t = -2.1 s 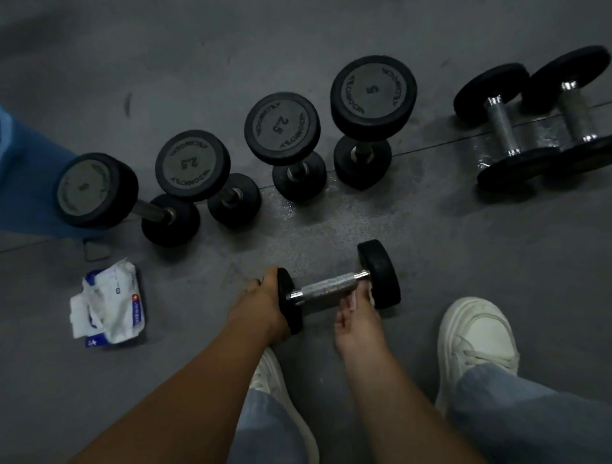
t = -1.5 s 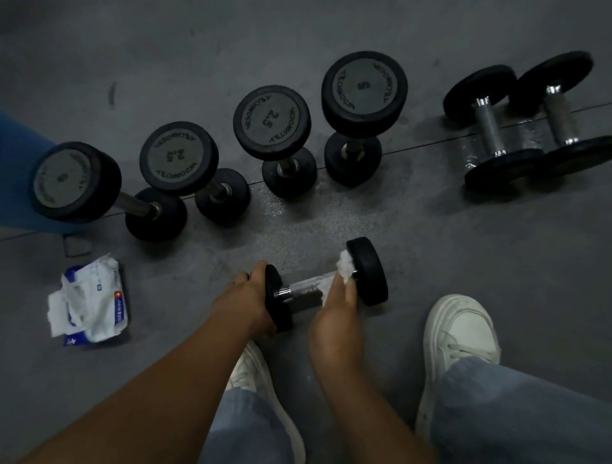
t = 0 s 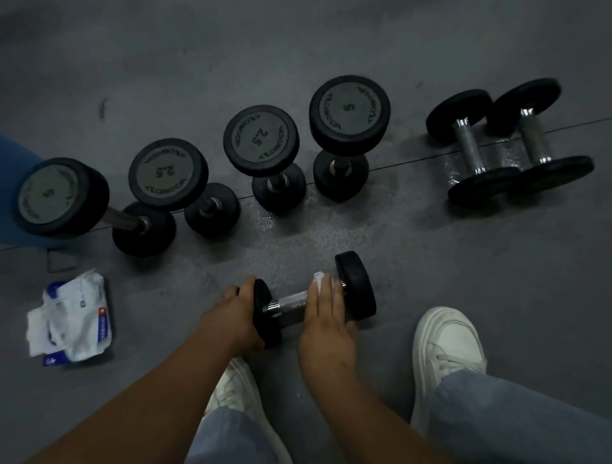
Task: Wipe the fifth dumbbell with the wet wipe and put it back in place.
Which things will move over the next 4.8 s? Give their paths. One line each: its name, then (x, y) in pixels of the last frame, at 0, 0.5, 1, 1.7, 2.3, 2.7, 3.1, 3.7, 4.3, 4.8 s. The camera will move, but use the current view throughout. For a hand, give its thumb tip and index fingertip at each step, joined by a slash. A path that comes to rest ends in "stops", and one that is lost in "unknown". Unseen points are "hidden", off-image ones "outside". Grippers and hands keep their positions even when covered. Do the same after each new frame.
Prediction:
white wet wipe: (320, 279) (315, 297) (332, 276) (367, 301) (287, 268) (315, 284) (321, 289) (314, 282) (312, 276) (311, 286)
left hand: (260, 350)/(251, 272) (259, 349)/(251, 272) (261, 350)/(252, 272) (259, 348)/(253, 272) (263, 343)/(254, 274) (259, 348)/(252, 271) (259, 347)/(253, 270) (263, 338)/(253, 270) stops
right hand: (315, 325)/(318, 285) (317, 302)/(309, 302) (313, 321)/(317, 283) (318, 322)/(323, 281) (291, 286)/(283, 291) (323, 308)/(314, 271) (316, 337)/(317, 286) (331, 319)/(335, 272) (327, 308)/(331, 264) (320, 311)/(323, 269)

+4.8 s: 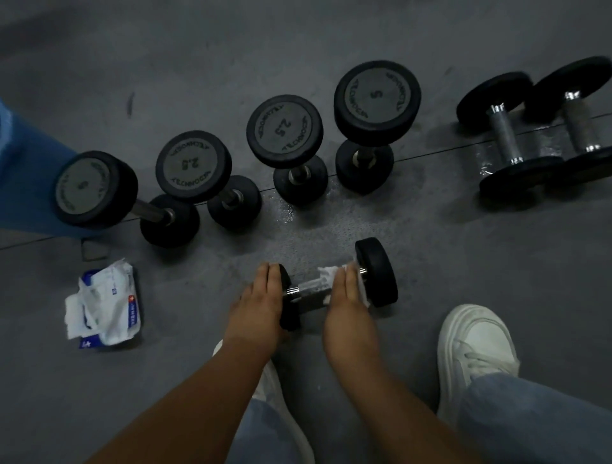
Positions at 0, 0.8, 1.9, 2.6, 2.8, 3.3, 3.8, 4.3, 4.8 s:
black dumbbell with chrome handle: (330, 283) (329, 282) (329, 283) (329, 282) (329, 281) (329, 282) (329, 281) (329, 282) (324, 266)
white wet wipe: (334, 278) (337, 272) (325, 270) (353, 276) (362, 272) (325, 308) (346, 289) (344, 280) (325, 248)
left hand: (286, 330)/(274, 260) (287, 327)/(273, 257) (287, 327)/(273, 258) (289, 327)/(275, 260) (288, 329)/(274, 260) (287, 327)/(272, 258) (286, 329)/(273, 258) (286, 329)/(274, 259) (278, 310)/(275, 252)
right hand: (343, 304)/(346, 262) (342, 308)/(334, 266) (340, 283)/(332, 259) (335, 315)/(346, 271) (333, 294)/(346, 250) (319, 315)/(336, 294) (344, 290)/(340, 276) (338, 284)/(340, 266) (320, 290)/(307, 244)

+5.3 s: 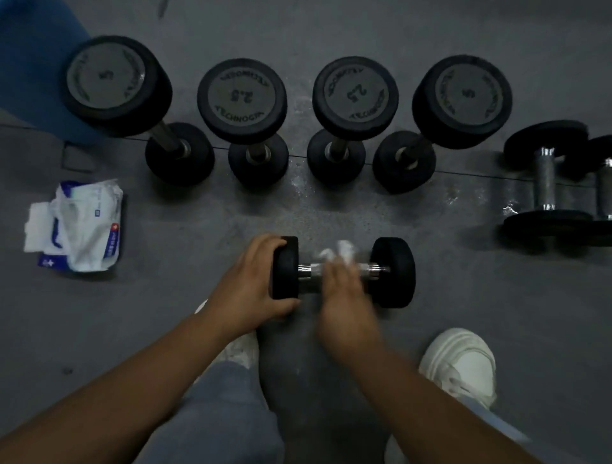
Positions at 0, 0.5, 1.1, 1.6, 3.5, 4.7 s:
black dumbbell with chrome handle: (341, 272) (342, 337) (338, 307) (341, 220) (341, 340) (340, 222)
white wet wipe: (339, 253) (328, 317) (338, 275) (323, 207) (313, 319) (322, 203)
left hand: (301, 305)/(286, 239) (295, 382)/(300, 288) (301, 335)/(293, 272) (308, 267)/(298, 189) (293, 387)/(297, 297) (297, 261)/(293, 184)
right hand: (339, 292)/(333, 243) (336, 358)/(326, 311) (343, 304)/(332, 279) (325, 237)/(313, 206) (322, 336)/(316, 317) (327, 241)/(313, 209)

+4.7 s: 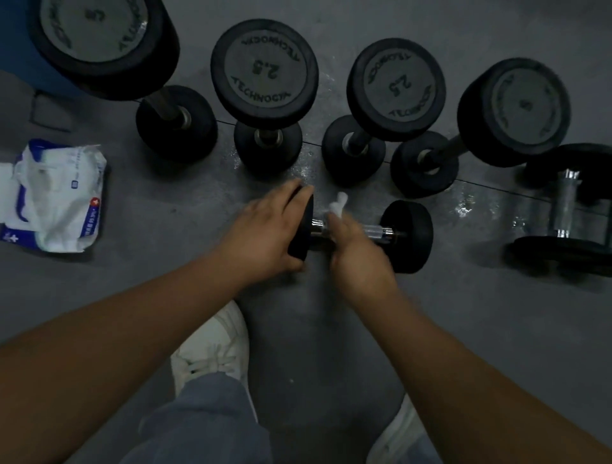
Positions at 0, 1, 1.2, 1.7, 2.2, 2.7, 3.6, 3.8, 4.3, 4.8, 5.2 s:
black dumbbell with chrome handle: (356, 232) (351, 314) (349, 328) (355, 266) (359, 248) (363, 252) (354, 315) (352, 330) (349, 299) (356, 238) (357, 260)
white wet wipe: (337, 207) (321, 295) (322, 311) (362, 246) (363, 219) (369, 226) (330, 296) (332, 320) (368, 274) (376, 213) (356, 235)
left hand: (303, 268)/(308, 182) (302, 349)/(305, 263) (290, 373)/(303, 288) (310, 309)/(312, 220) (306, 278)/(312, 195) (305, 284)/(314, 199) (298, 343)/(308, 275) (291, 367)/(299, 282) (298, 300)/(292, 243) (308, 260)/(306, 176) (314, 280)/(312, 199)
right hand: (338, 249)/(326, 211) (318, 345)/(320, 291) (329, 328)/(326, 319) (358, 264)/(360, 237) (348, 254)/(349, 218) (347, 266)/(351, 213) (318, 349)/(304, 300) (343, 325)/(331, 319) (348, 319)/(348, 264) (363, 257)/(358, 211) (339, 284)/(334, 235)

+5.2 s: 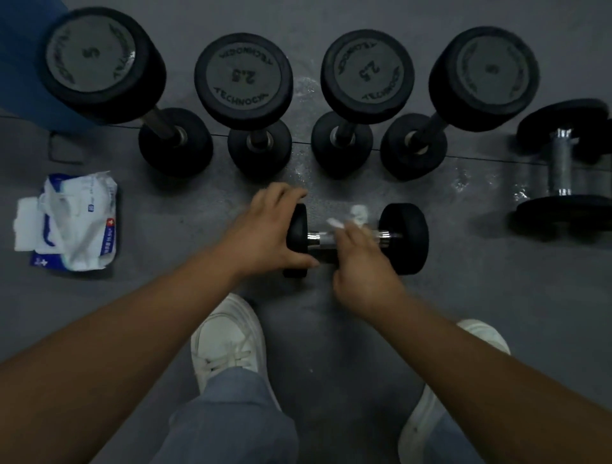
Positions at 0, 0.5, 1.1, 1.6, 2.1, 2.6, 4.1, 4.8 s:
black dumbbell with chrome handle: (354, 239) (358, 306) (358, 342) (349, 214) (341, 209) (346, 267) (360, 208) (362, 241)
white wet wipe: (351, 217) (338, 280) (353, 314) (349, 193) (355, 186) (331, 245) (366, 213) (355, 225)
left hand: (315, 264)/(304, 189) (308, 343)/(310, 258) (302, 389)/(317, 302) (294, 255)/(307, 183) (305, 226)/(292, 156) (308, 294)/(301, 219) (316, 243)/(319, 177) (317, 266)/(316, 196)
right hand: (342, 267)/(331, 220) (332, 330)/(319, 287) (353, 354)/(334, 307) (341, 215)/(330, 206) (335, 232)/(333, 185) (317, 301)/(313, 248) (372, 218)/(368, 199) (360, 227)/(349, 219)

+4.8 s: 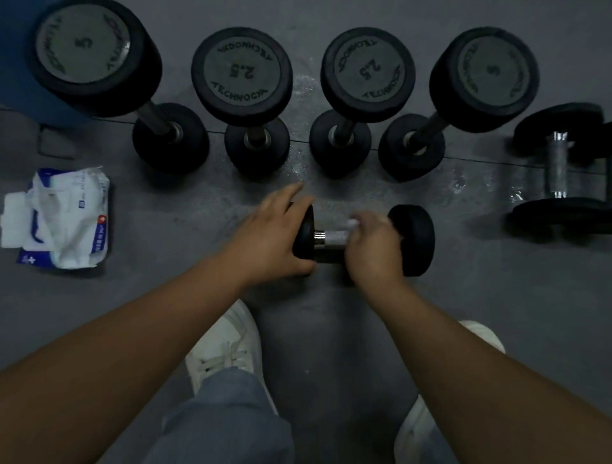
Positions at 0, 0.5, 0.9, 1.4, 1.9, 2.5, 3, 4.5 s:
black dumbbell with chrome handle: (361, 240) (362, 252) (366, 266) (367, 285) (364, 278) (359, 190) (362, 253) (361, 237)
white wet wipe: (354, 225) (362, 236) (333, 252) (343, 273) (361, 265) (339, 174) (337, 238) (366, 218)
left hand: (315, 265)/(315, 194) (314, 291)/(308, 212) (318, 300)/(314, 217) (322, 314)/(324, 238) (310, 331)/(324, 241) (306, 226)/(311, 146) (321, 285)/(320, 206) (312, 263)/(316, 178)
right hand: (359, 227)/(347, 219) (369, 254)/(357, 229) (339, 273)/(325, 253) (348, 286)/(334, 273) (343, 311)/(349, 277) (346, 195)/(334, 177) (343, 253)/(330, 234) (373, 242)/(366, 207)

